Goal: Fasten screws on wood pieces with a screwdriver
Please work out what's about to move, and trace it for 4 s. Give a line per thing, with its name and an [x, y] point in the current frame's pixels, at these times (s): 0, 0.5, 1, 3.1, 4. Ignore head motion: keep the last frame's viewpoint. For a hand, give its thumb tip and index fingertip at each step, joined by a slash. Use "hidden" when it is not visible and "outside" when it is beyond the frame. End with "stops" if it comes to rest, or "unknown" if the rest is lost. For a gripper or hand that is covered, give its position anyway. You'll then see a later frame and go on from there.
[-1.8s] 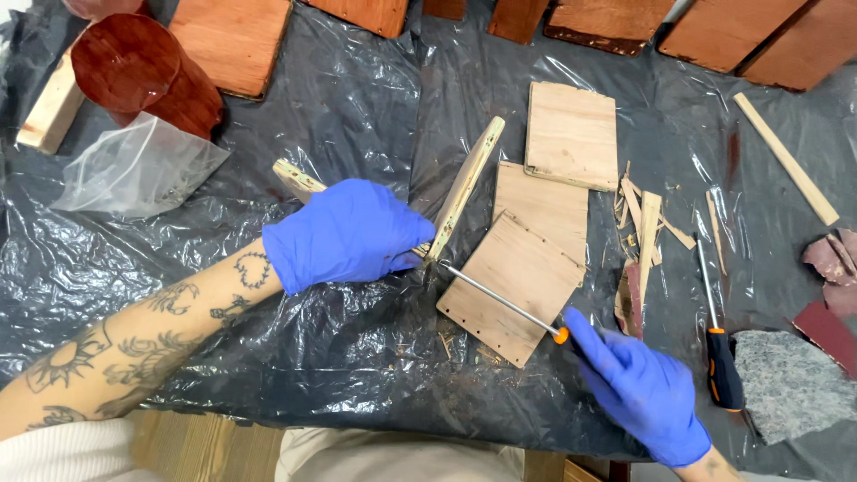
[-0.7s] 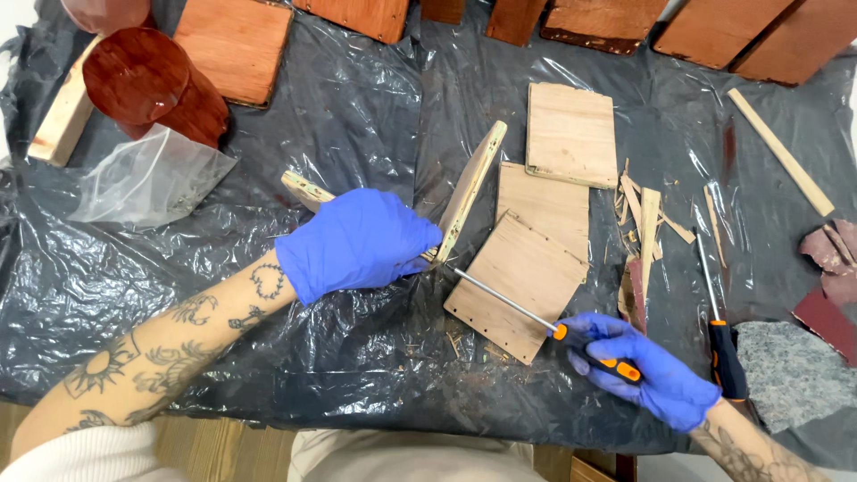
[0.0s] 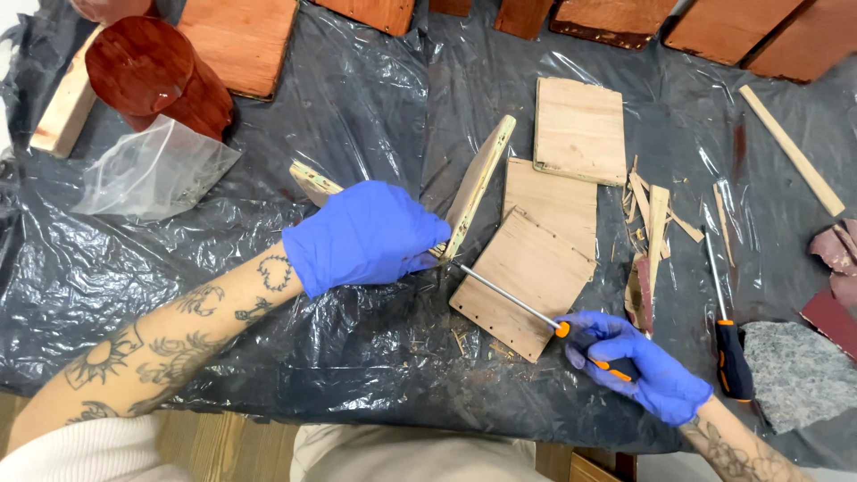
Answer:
right hand: [589, 360]/[561, 324] [589, 341]/[586, 310] [601, 330]/[585, 307] [618, 345]/[583, 322] [590, 341]/[567, 326]

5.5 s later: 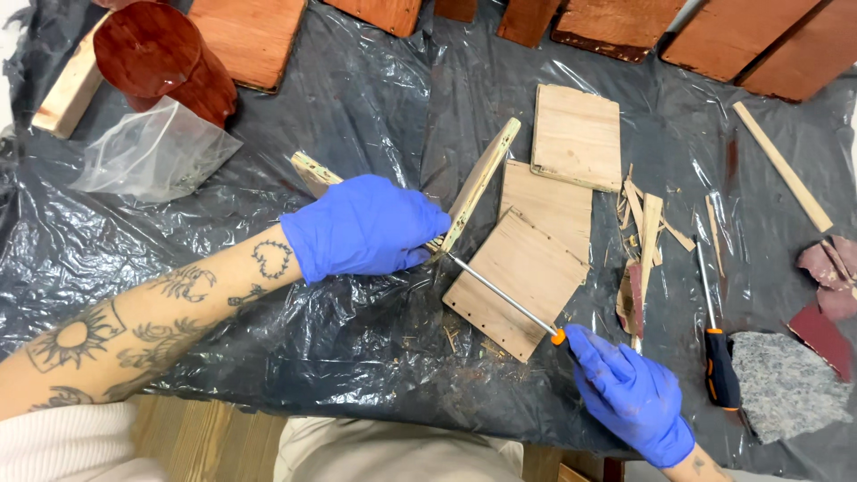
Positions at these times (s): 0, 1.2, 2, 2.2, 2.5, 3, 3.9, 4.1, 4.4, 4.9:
long screwdriver with black and orange handle: [546, 329] [543, 325] [665, 257] [631, 230] [654, 204] [695, 222] [744, 291] [739, 258] [705, 233] [728, 168]
two plywood panels joined at a right angle: [442, 209] [436, 214] [478, 222] [460, 204] [477, 197] [487, 190] [499, 177] [488, 168] [488, 179] [514, 182]
small silver screw: [447, 254] [443, 257] hidden hidden hidden [425, 224] [444, 258] [441, 256] [435, 242] [428, 225]
left hand: [421, 258]/[420, 232] [423, 259]/[410, 228] [478, 215]/[482, 192] [448, 190]/[445, 168] [448, 207]/[438, 178] [428, 232]/[425, 206] [438, 262]/[419, 223] [440, 264]/[421, 220] [423, 251]/[413, 211] [362, 191]/[394, 157]
right hand: [586, 354]/[571, 333] [568, 350]/[561, 332] [593, 296]/[599, 243] [569, 271]/[570, 206] [547, 251]/[558, 186] [569, 283]/[569, 209] [595, 270]/[613, 238] [585, 263]/[602, 225] [563, 280]/[578, 201] [612, 212]/[616, 169]

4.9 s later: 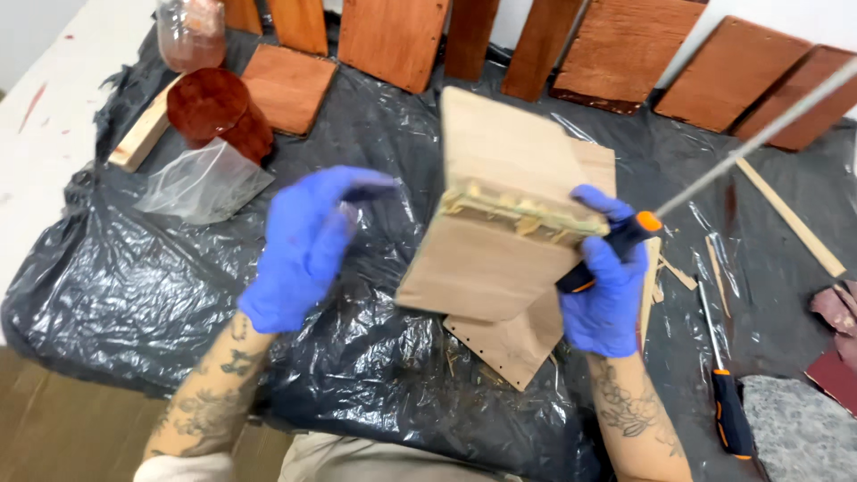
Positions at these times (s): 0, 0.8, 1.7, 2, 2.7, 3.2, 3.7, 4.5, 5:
long screwdriver with black and orange handle: [680, 199] [591, 230] [551, 255] [552, 251] [549, 248] [586, 219] [576, 217] [635, 192] [623, 274]
two plywood panels joined at a right angle: [498, 212] [462, 186] [431, 189] [433, 188] [430, 188] [443, 205] [438, 221] [428, 218] [365, 245]
small silver screw: [423, 248] [419, 231] hidden hidden hidden [415, 239] hidden hidden hidden
small silver screw: hidden hidden hidden hidden hidden [499, 238] [483, 232] [463, 233] [458, 275]
left hand: [359, 208]/[391, 185] [310, 260]/[315, 238] [457, 260]/[466, 255] [454, 262]/[467, 253] [452, 268]/[477, 249] [431, 267]/[372, 187] [417, 226]/[383, 183] [407, 198]/[395, 165] [453, 202]/[472, 185]
right hand: [582, 237]/[588, 201] [499, 255]/[519, 220] [473, 274]/[485, 244] [474, 275]/[485, 243] [473, 272]/[483, 239] [495, 260]/[506, 227] [498, 264]/[500, 225] [579, 262]/[597, 204] [538, 316]/[550, 304]

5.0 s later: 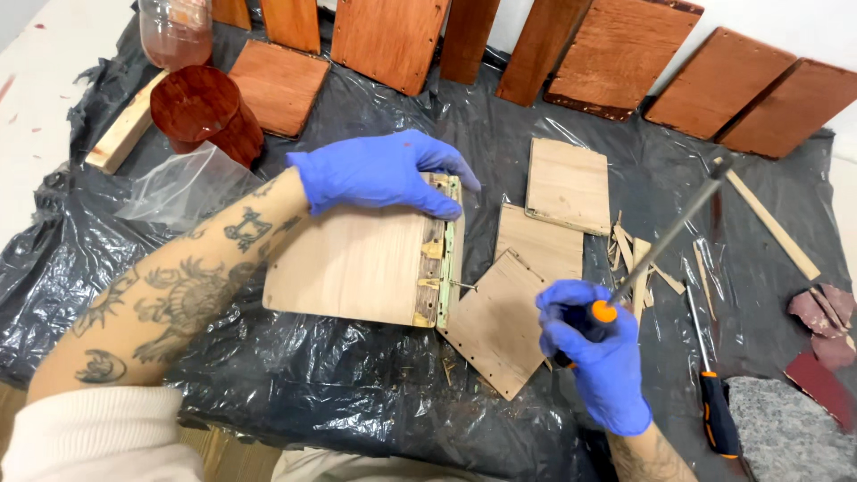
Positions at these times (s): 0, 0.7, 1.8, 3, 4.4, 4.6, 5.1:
long screwdriver with black and orange handle: [627, 284] [561, 256] [656, 260] [534, 272] [611, 380] [601, 371] [597, 367]
two plywood panels joined at a right angle: [368, 254] [408, 239] [403, 225] stops
small silver screw: [463, 285] hidden [495, 277] [480, 280] stops
left hand: [460, 212]/[477, 193] [511, 203]/[494, 210] [371, 217]/[352, 143] [365, 219]/[347, 144] [374, 201]/[365, 140] stops
right hand: [541, 325]/[554, 313] [513, 283]/[489, 244] [587, 281]/[562, 247] [492, 281]/[490, 269] [639, 408]/[628, 357] [626, 396]/[618, 349] [621, 391]/[612, 345]

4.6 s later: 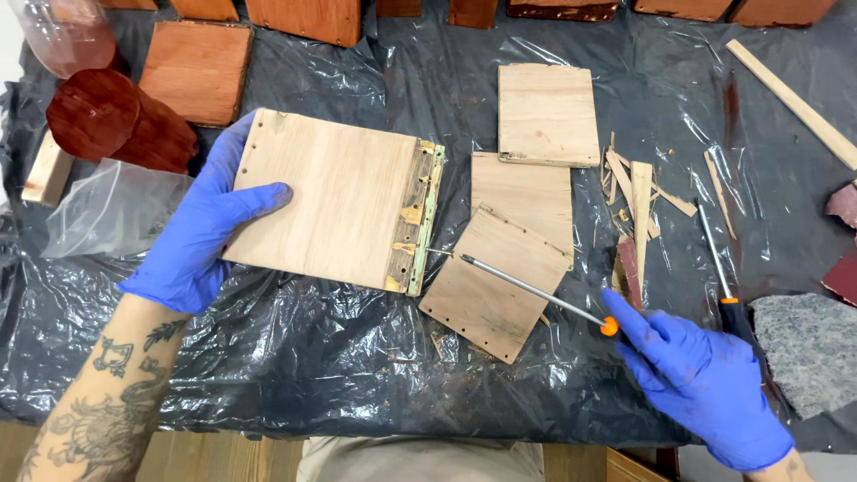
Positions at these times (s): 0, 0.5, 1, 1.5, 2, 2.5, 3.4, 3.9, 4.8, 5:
long screwdriver with black and orange handle: [597, 321] [593, 318] [597, 311] [602, 313] [625, 319] [614, 330] [574, 335] [568, 344] [576, 352] [584, 348]
two plywood panels joined at a right angle: [335, 204] [335, 203] [334, 203] [339, 200] [346, 197] [348, 196] [352, 172] [348, 175] [355, 177] [356, 176]
small silver screw: [441, 252] [439, 253] [437, 257] [438, 255] [446, 259] [447, 259] [423, 255] [427, 252] [435, 260] [436, 259]
left hand: [286, 190]/[273, 116] [286, 191]/[273, 118] [285, 190]/[270, 117] [288, 184]/[277, 110] [311, 195]/[286, 100] [314, 193]/[287, 98] [312, 177]/[296, 96] [315, 187]/[298, 80] [325, 167]/[311, 100] [334, 177]/[311, 63]
right hand: [629, 342]/[612, 296] [623, 338]/[605, 292] [633, 329]/[633, 295] [638, 342]/[628, 294] [665, 338]/[673, 311] [658, 372]/[649, 327] [616, 366]/[594, 338] [607, 384]/[589, 344] [623, 394]/[613, 355] [634, 381]/[613, 359]

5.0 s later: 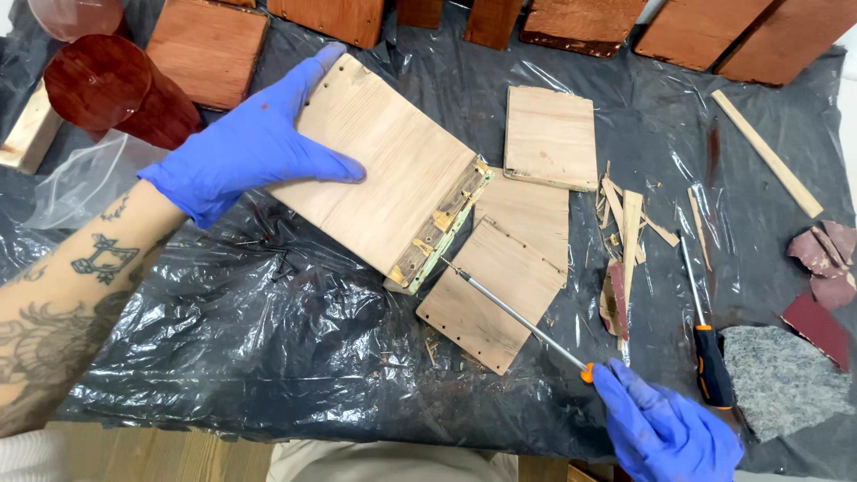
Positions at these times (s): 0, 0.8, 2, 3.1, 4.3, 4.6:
long screwdriver with black and orange handle: [577, 363] [556, 363] [565, 358] [567, 369] [587, 376] [571, 379]
small silver screw: [449, 264] [440, 261] [445, 261] [453, 268] [458, 276] [458, 279]
left hand: [361, 173]/[347, 58] [350, 172]/[329, 55] [351, 190]/[338, 61] [367, 188]/[352, 54] [368, 201]/[360, 60] [369, 204]/[358, 58]
right hand: [622, 397]/[606, 374] [593, 425]/[574, 387] [602, 420]/[572, 357] [601, 410]/[592, 369] [636, 405]/[613, 372] [593, 428]/[596, 380]

